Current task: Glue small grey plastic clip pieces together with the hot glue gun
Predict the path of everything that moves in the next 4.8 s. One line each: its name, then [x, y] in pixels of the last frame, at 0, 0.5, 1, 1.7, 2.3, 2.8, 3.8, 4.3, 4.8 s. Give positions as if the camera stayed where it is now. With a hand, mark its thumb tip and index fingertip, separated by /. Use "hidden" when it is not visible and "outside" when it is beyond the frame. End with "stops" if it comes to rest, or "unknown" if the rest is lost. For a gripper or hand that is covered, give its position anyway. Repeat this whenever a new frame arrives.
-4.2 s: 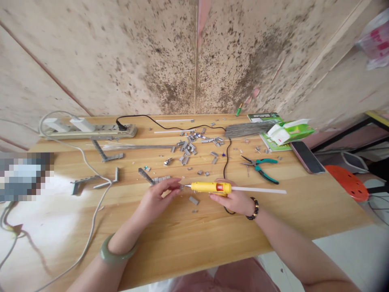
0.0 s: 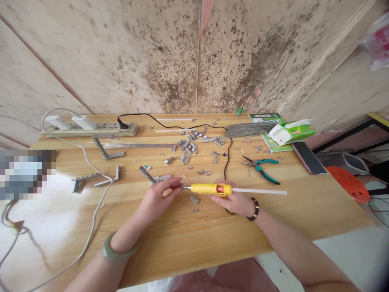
yellow hot glue gun: [211, 189] [211, 189] [211, 189] [211, 189] [211, 189] [212, 189] [212, 184] [212, 189] [237, 178]
small grey plastic clip piece: [182, 186] [182, 185] [183, 185] [183, 185] [183, 185] [183, 185] [172, 176] [174, 179] [183, 188]
left hand: [180, 189]/[181, 180] [179, 188]/[181, 179] [180, 189]/[182, 180] [180, 188]/[181, 179] [180, 189]/[182, 179] [180, 189]/[182, 179] [170, 180]/[169, 169] [173, 182]/[173, 171] [181, 189]/[184, 181]
right hand: [211, 196]/[217, 198] [211, 196]/[217, 198] [211, 196]/[216, 198] [211, 196]/[216, 198] [211, 196]/[216, 198] [211, 196]/[216, 198] [211, 193]/[208, 182] [222, 195]/[215, 181] [256, 182]/[243, 171]

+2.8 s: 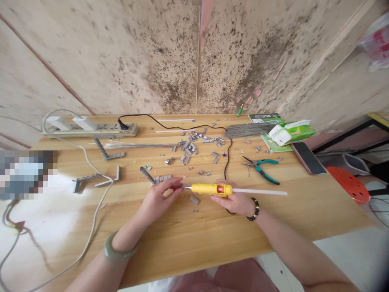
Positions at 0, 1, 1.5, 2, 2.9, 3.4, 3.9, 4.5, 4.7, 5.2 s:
yellow hot glue gun: [212, 189] [212, 184] [213, 189] [237, 178] stops
small grey plastic clip piece: [184, 186] [173, 176] [174, 179] [183, 188] [186, 199] stops
left hand: [180, 189]/[182, 179] [171, 180]/[170, 170] [174, 183]/[174, 172] [181, 189]/[184, 181] [185, 197]/[187, 200] stops
right hand: [212, 196]/[216, 198] [211, 194]/[208, 183] [223, 196]/[216, 182] [256, 183]/[243, 171] [202, 198]/[201, 197] [198, 200]/[197, 199] stops

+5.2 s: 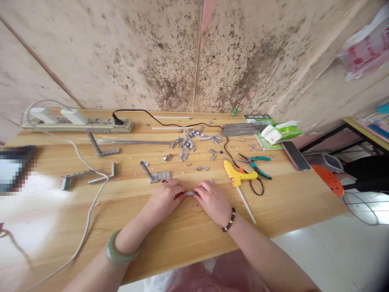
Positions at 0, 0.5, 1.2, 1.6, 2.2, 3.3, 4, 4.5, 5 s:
right hand: [194, 195]/[194, 194] [194, 196]/[193, 194] [196, 199]/[193, 191] [197, 198]/[193, 191] [197, 198]/[193, 191] [199, 197]/[193, 185] [199, 197]/[192, 184] [198, 197]/[193, 192] [196, 195]/[192, 195]

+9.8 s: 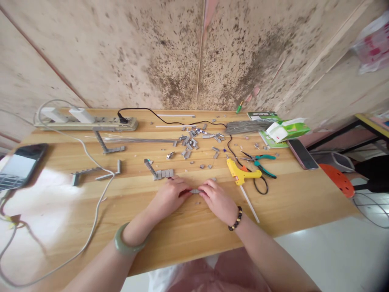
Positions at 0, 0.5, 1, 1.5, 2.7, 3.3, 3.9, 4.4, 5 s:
right hand: [200, 193]/[196, 192] [201, 193]/[196, 192] [200, 193]/[196, 192] [200, 194]/[195, 192] [200, 196]/[195, 187] [200, 197]/[195, 184] [201, 196]/[194, 184] [200, 194]/[195, 180] [210, 181]/[207, 170]

